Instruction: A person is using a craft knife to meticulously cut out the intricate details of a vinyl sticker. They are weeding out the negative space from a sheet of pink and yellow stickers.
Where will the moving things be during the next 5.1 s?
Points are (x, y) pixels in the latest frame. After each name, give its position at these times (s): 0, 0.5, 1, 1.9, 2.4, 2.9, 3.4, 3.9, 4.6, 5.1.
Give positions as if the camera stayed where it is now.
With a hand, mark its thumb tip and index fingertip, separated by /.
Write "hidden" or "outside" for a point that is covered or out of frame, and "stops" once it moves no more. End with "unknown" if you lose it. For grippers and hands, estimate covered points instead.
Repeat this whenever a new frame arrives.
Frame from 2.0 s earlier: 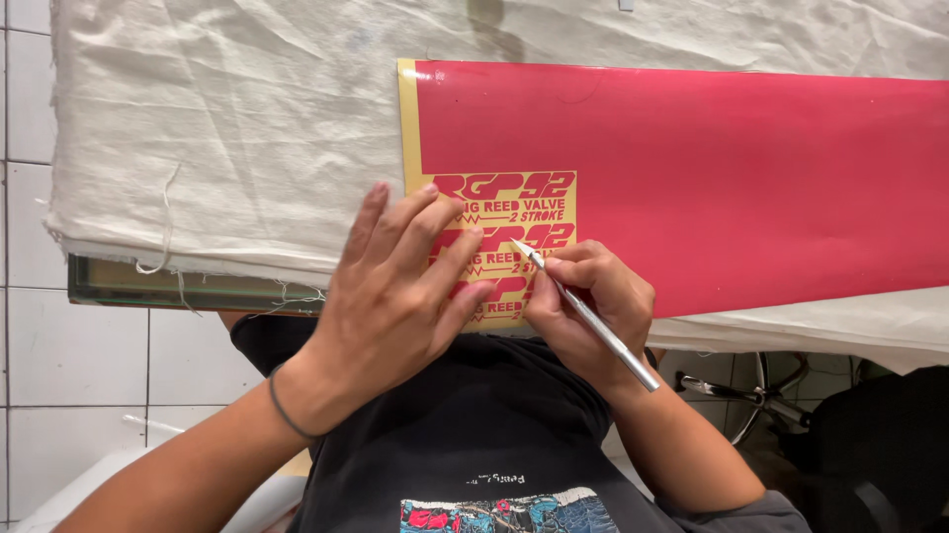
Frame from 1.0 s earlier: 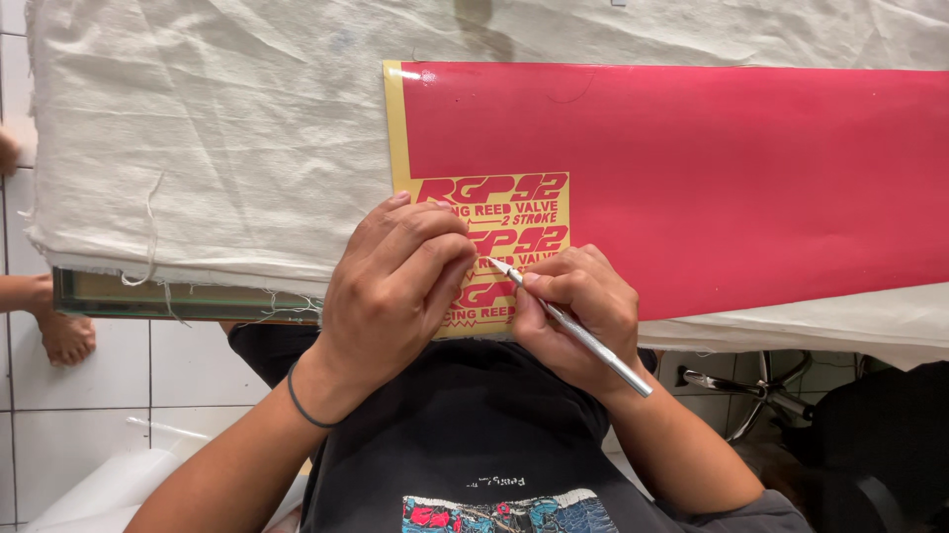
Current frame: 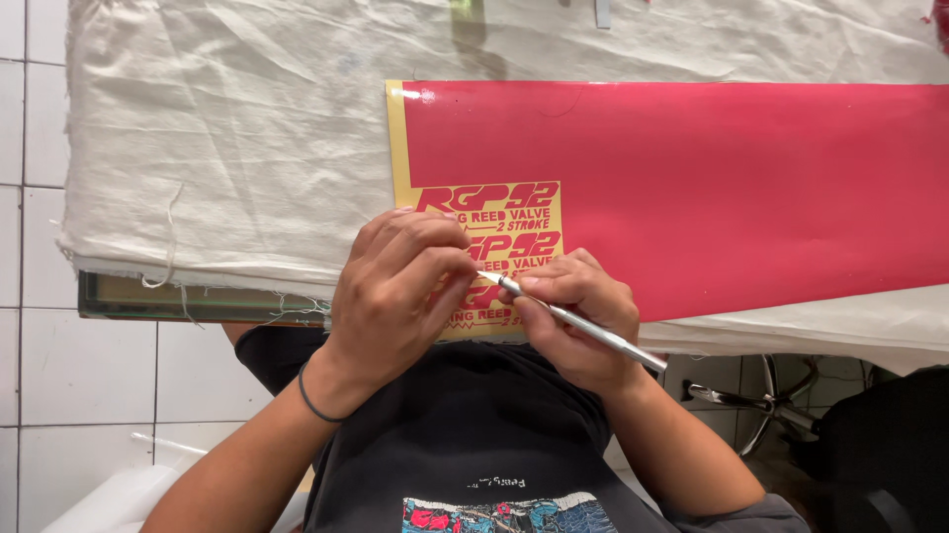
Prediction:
silver craft knife: (572, 320) (692, 220) (671, 229) (706, 192) (683, 189) (675, 187) (681, 185) stops
left hand: (477, 262)/(467, 266) (474, 25)/outside outside outside (567, 241)/(501, 134) (606, 225)/(551, 107) (618, 229)/(552, 107) (596, 224)/(543, 110) (617, 233)/(557, 110) (627, 250)/(551, 124)
right hand: (522, 293)/(533, 289) (647, 185)/(643, 169) (631, 193)/(624, 181) (675, 158)/(671, 127) (654, 161)/(651, 142) (650, 166)/(648, 143) (652, 162)/(652, 141) stops

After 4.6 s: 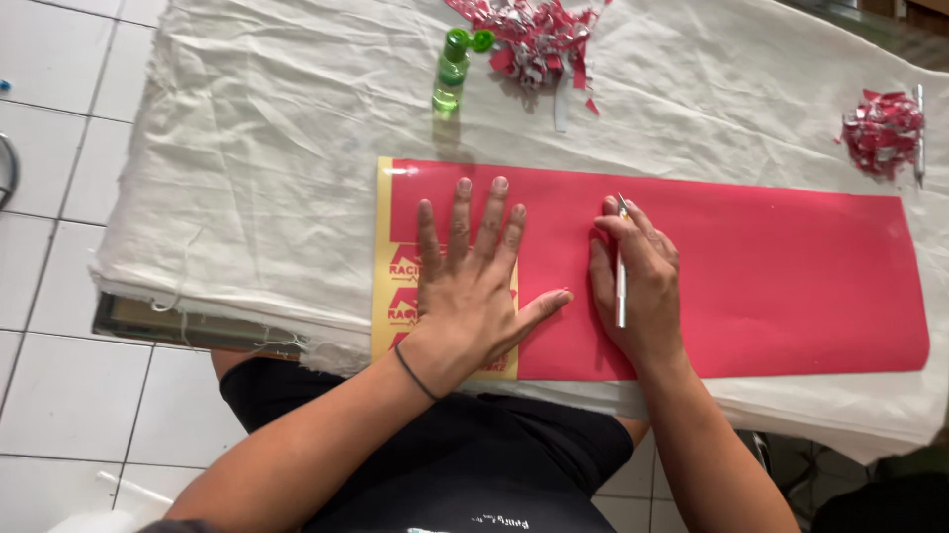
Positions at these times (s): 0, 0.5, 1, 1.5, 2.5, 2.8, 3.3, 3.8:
left hand: (566, 303)/(515, 199) (573, 318)/(509, 209) (580, 290)/(509, 187) (548, 296)/(492, 201) (572, 293)/(518, 199) (564, 294)/(527, 202) (539, 285)/(478, 194) (554, 298)/(505, 195)

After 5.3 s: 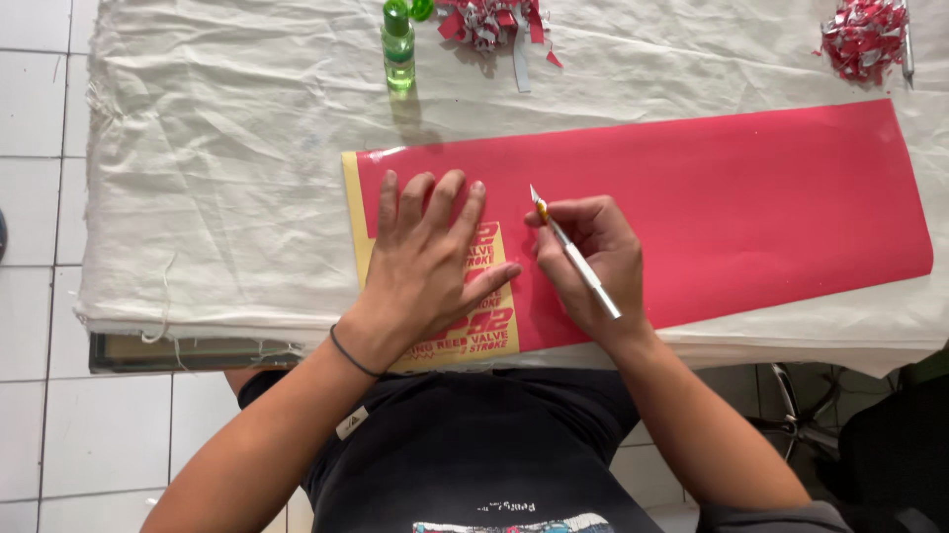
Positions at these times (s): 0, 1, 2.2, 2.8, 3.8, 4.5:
silver craft knife: (575, 256) (560, 265) (558, 256) (540, 270) (534, 276) (530, 276)
pink vinyl sticker sheet with yellow backing: (641, 230) (635, 229) (633, 231) (624, 226) stops
lacy pink and silver vinyl offcut: hidden hidden (483, 219) (469, 216) (460, 217) (455, 220)
left hand: (516, 270)/(478, 189) (503, 273)/(490, 215) (471, 226)/(464, 229) (447, 212)/(447, 217) (437, 212)/(435, 219) (431, 212)/(431, 218)
right hand: (541, 230)/(548, 214) (525, 240)/(528, 248) (512, 234)/(516, 219) (502, 247)/(506, 239) (491, 253)/(495, 244) (487, 253)/(493, 245)

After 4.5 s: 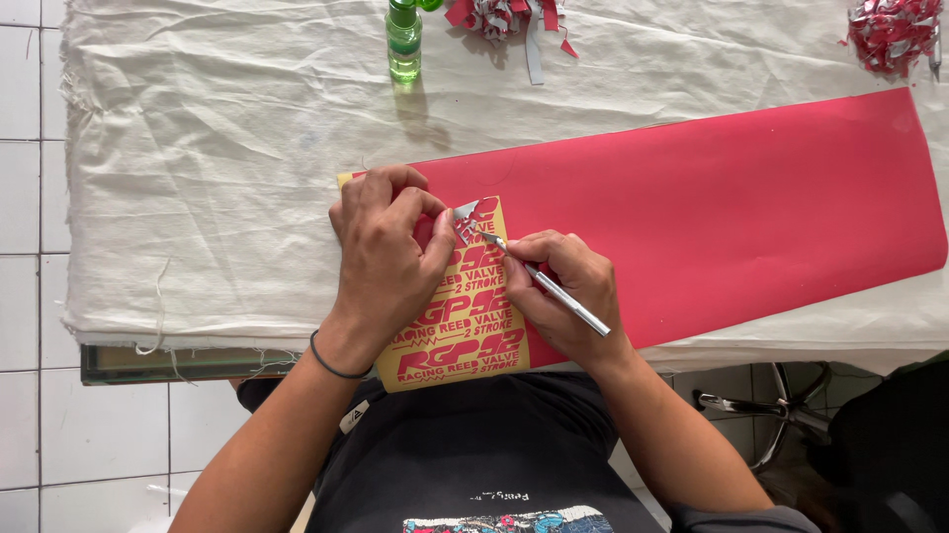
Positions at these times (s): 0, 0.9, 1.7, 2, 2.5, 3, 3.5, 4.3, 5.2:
silver craft knife: (547, 284) (541, 294) (542, 268) (541, 267) (519, 270) (532, 287) (536, 292) (535, 290) (520, 292)
lacy pink and silver vinyl offcut: (467, 224) (456, 222) (448, 220) (448, 220) (447, 220) (444, 220) (437, 222) (433, 222) (430, 218)
left hand: (443, 215)/(442, 221) (433, 215)/(428, 221) (423, 212)/(419, 218) (422, 212)/(420, 218) (422, 211)/(419, 217) (417, 214)/(414, 218) (409, 212)/(410, 218) (406, 213)/(404, 221) (402, 209)/(400, 217)
right hand: (502, 260)/(508, 251) (501, 267)/(505, 264) (513, 243)/(520, 240) (510, 242)/(517, 237) (486, 254)/(488, 241) (496, 265)/(500, 259) (500, 268)/(500, 265) (493, 268)/(496, 263) (483, 271)/(485, 269)

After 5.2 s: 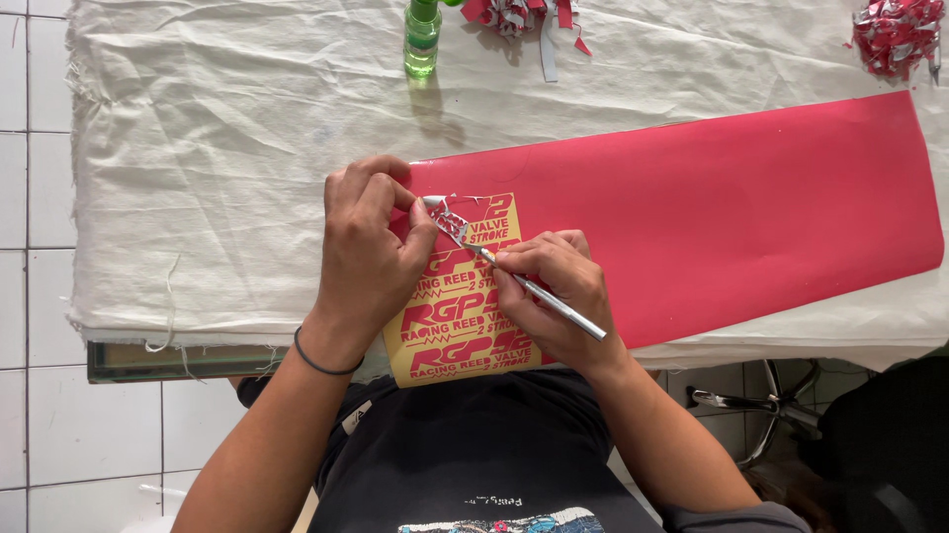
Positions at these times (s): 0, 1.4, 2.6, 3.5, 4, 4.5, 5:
lacy pink and silver vinyl offcut: (443, 216) (438, 216) (436, 216) (443, 244) (437, 242) stops
left hand: (415, 207)/(413, 215) (406, 202)/(406, 212) (406, 203)/(403, 213) (415, 235)/(408, 240) (404, 235)/(402, 243) stops
right hand: (498, 269)/(500, 268) (494, 271)/(495, 268) (491, 272)/(492, 268) (510, 268)/(517, 260) (507, 268)/(511, 268) (483, 270)/(483, 259) (481, 278)/(480, 263)

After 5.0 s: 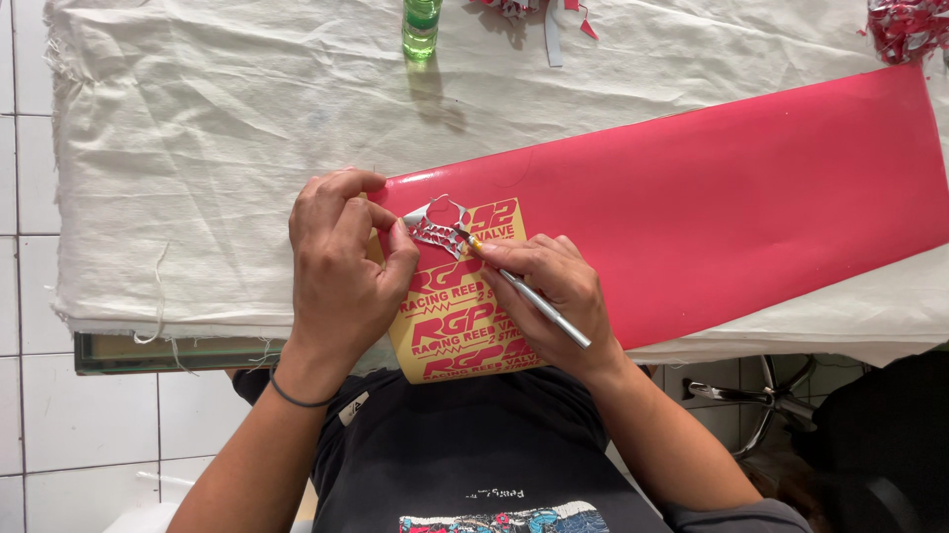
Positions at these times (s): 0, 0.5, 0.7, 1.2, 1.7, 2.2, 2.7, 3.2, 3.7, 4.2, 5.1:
silver craft knife: (523, 287) (537, 292) (532, 294) (541, 297) (539, 297) (541, 306) (517, 321) (499, 317) (540, 297) (535, 311) (520, 323)
pink vinyl sticker sheet with yellow backing: (655, 230) (652, 228) (652, 227) (652, 226) (654, 227) (651, 231) (641, 239) stops
lacy pink and silver vinyl offcut: (434, 228) (426, 228) (427, 228) (431, 229) (430, 229) (432, 230) (425, 230) (421, 229) (423, 233) (417, 233) (414, 236)
left hand: (397, 225)/(392, 230) (391, 224)/(387, 229) (394, 225)/(390, 230) (396, 226)/(391, 231) (396, 228)/(392, 233) (398, 228)/(392, 234) (391, 231)/(384, 236) (383, 230)/(378, 235) (381, 233)/(371, 236) (368, 233)/(363, 239) (370, 234)/(363, 239)
right hand: (481, 269)/(480, 253) (493, 272)/(497, 262) (489, 272)/(493, 263) (494, 272)/(500, 264) (490, 272)/(497, 267) (493, 277)/(493, 265) (479, 288)/(460, 264) (465, 289)/(451, 260) (493, 265)/(502, 239) (492, 276)/(495, 276) (485, 284)/(468, 254)

